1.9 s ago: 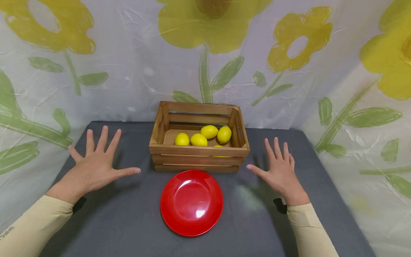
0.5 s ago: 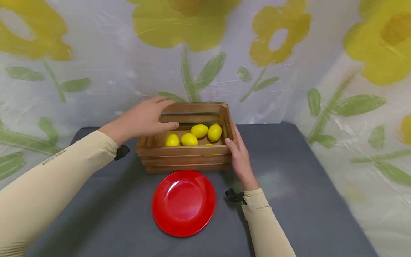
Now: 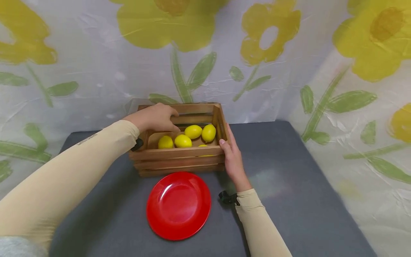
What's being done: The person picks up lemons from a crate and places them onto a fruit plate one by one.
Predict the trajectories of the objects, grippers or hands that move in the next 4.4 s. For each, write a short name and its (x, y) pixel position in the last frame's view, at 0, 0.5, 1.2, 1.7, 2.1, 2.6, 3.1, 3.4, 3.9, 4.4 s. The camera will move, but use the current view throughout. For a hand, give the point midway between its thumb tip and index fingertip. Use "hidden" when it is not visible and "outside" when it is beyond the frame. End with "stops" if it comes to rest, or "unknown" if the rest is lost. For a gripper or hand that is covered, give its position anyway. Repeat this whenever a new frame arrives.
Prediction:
yellow lemon: (183, 141) (183, 141) (186, 143) (185, 143) (184, 141) (179, 131) (167, 135) (166, 146) (167, 179) (167, 195)
left hand: (177, 124) (184, 136) (186, 143) (183, 144) (183, 142) (179, 135) (170, 141) (168, 152) (167, 184) (166, 199)

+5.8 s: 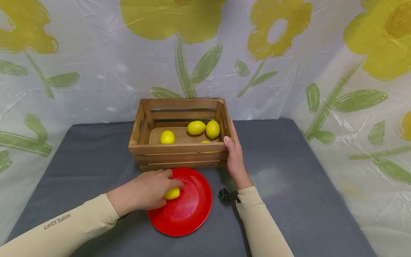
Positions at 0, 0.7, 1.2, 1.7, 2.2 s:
left hand: (170, 197) (177, 180) (182, 140) (182, 129) (174, 128)

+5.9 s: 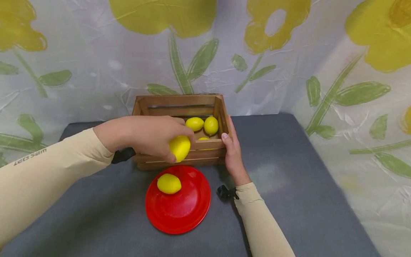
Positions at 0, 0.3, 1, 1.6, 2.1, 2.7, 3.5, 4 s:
yellow lemon: (179, 148) (186, 169) (190, 185) stops
left hand: (180, 156) (186, 175) (189, 189) (189, 192) (189, 193) (195, 184) (202, 133) (209, 132)

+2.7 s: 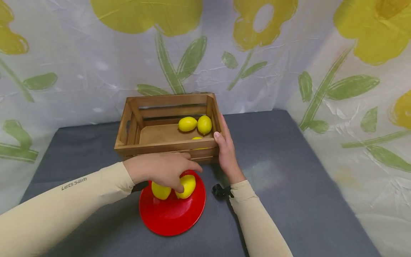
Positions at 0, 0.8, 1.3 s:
left hand: (188, 184) (194, 133) (202, 131)

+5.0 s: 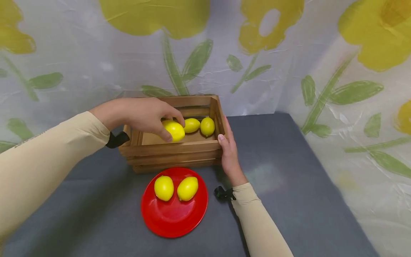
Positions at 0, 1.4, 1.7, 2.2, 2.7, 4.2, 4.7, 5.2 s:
yellow lemon: (173, 131) (153, 204) (154, 209) (157, 212) (158, 210) (157, 207) stops
left hand: (175, 135) (156, 211) (157, 215) (159, 217) (160, 214) (194, 132) (192, 124) (192, 124)

